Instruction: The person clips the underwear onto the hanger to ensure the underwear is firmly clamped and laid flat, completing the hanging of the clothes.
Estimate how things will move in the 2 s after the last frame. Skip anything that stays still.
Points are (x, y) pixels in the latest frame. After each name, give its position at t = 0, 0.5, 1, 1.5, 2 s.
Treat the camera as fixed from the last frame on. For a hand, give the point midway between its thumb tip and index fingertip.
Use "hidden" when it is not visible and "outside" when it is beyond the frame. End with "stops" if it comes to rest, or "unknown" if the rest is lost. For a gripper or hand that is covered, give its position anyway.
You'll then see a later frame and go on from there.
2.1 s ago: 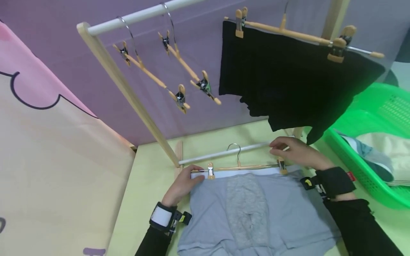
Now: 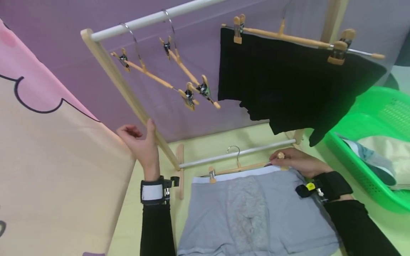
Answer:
wooden clip hanger: (242, 169) (240, 168) (236, 166) (243, 156) (250, 144)
gray boxer briefs: (252, 215) (252, 215) (251, 213) (256, 205) (262, 195)
left hand: (146, 125) (163, 127) stops
right hand: (272, 162) (270, 160) (264, 155) (269, 150) (284, 141)

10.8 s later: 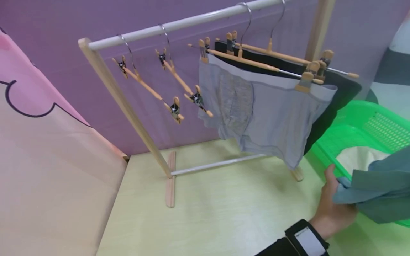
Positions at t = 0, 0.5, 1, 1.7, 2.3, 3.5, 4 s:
teal boxer briefs: hidden hidden (308, 197) (296, 200) (259, 192) (246, 190) (247, 201)

